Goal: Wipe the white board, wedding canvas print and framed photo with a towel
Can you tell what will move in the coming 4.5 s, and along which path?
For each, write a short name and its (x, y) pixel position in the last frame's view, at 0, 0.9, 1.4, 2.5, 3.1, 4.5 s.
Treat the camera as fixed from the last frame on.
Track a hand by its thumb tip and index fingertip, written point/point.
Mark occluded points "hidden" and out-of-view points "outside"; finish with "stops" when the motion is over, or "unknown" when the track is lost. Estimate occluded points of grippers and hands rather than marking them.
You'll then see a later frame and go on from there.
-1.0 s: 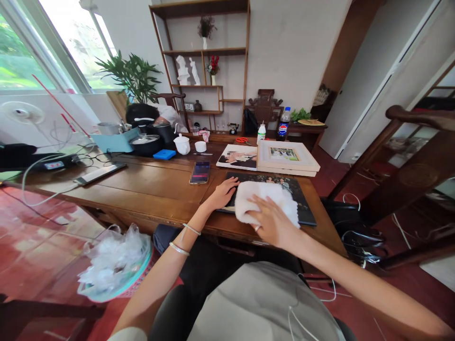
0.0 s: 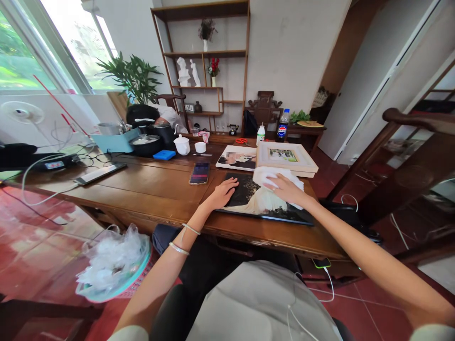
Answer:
white towel: (277, 181) (264, 181) (269, 190) (285, 188) (286, 180) (274, 208)
right hand: (266, 185)/(262, 180) (254, 193)/(244, 186) (265, 206)/(252, 200) (277, 198)/(271, 196) (279, 189)/(274, 183) (277, 231)/(265, 229)

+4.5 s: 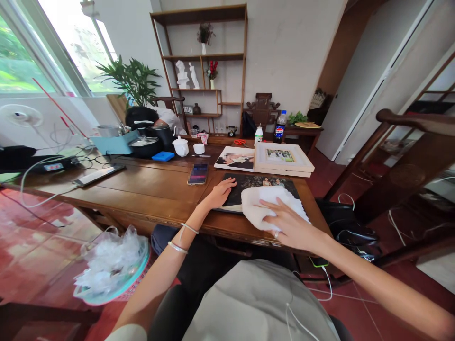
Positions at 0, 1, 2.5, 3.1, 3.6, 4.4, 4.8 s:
white towel: (272, 207) (272, 183) (270, 179) (262, 203) (264, 183) (267, 183) (262, 202)
right hand: (274, 229)/(262, 227) (260, 191)/(254, 185) (259, 182)/(255, 179) (260, 225)/(246, 219) (257, 196)/(246, 190) (261, 194)/(251, 189) (263, 224)/(247, 218)

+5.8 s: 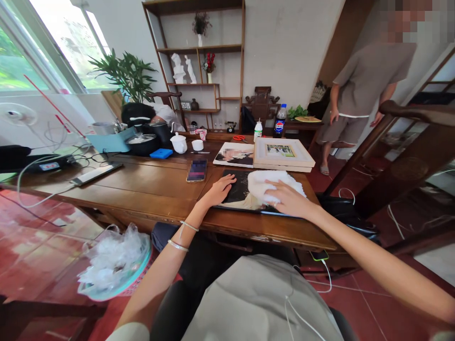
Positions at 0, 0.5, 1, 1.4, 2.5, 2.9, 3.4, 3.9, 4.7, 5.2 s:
white towel: (275, 187) (276, 201) (287, 175) (293, 212) (276, 191) (267, 186) (249, 199) (271, 184) (278, 177) (263, 190)
right hand: (272, 203)/(263, 199) (277, 226)/(262, 221) (276, 184)/(273, 182) (296, 234)/(278, 230) (273, 208)/(263, 204) (256, 203)/(246, 196) (228, 216)/(225, 208) (257, 193)/(252, 186) (269, 184)/(263, 179) (261, 207)/(246, 201)

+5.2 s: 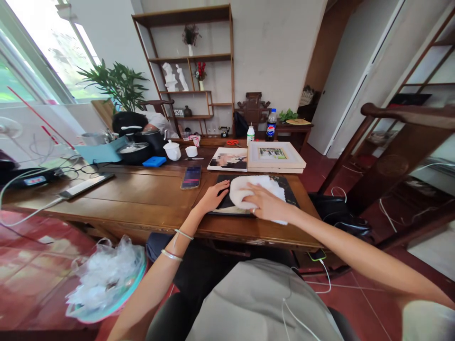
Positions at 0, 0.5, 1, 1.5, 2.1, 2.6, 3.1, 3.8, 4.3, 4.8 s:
white towel: (257, 193) (255, 197) (263, 176) (262, 208) (275, 189) (275, 188) (279, 206) (281, 182) (283, 198) (279, 196)
right hand: (256, 210)/(241, 205) (251, 217)/(238, 212) (256, 185)/(248, 182) (271, 232)/(252, 229) (276, 205)/(263, 202) (274, 200)/(264, 197) (285, 223)/(267, 220) (278, 193)/(268, 190) (287, 213)/(272, 210) (278, 214)/(263, 209)

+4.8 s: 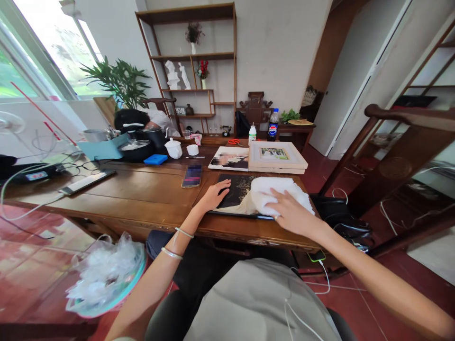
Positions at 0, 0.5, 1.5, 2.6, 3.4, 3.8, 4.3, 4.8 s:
white towel: (280, 196) (277, 177) (283, 187) (266, 208) (253, 204) (271, 177) (252, 191) (262, 196)
right hand: (279, 214)/(264, 209) (272, 188)/(264, 184) (278, 201)/(268, 194) (264, 232)/(249, 224) (248, 227)/(235, 219) (260, 187)/(253, 181) (234, 207)/(230, 202) (250, 207)/(242, 202)

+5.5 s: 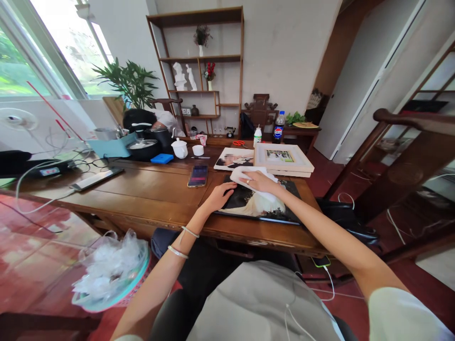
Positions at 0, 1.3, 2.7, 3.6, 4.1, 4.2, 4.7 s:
white towel: (254, 177) (259, 206) (277, 180) (284, 186) (271, 189) (277, 182) (278, 185)
right hand: (240, 179)/(238, 174) (254, 230)/(242, 223) (269, 189)/(261, 184) (275, 196)/(267, 191) (270, 204)/(258, 200) (272, 191)/(263, 186) (271, 197)/(261, 190)

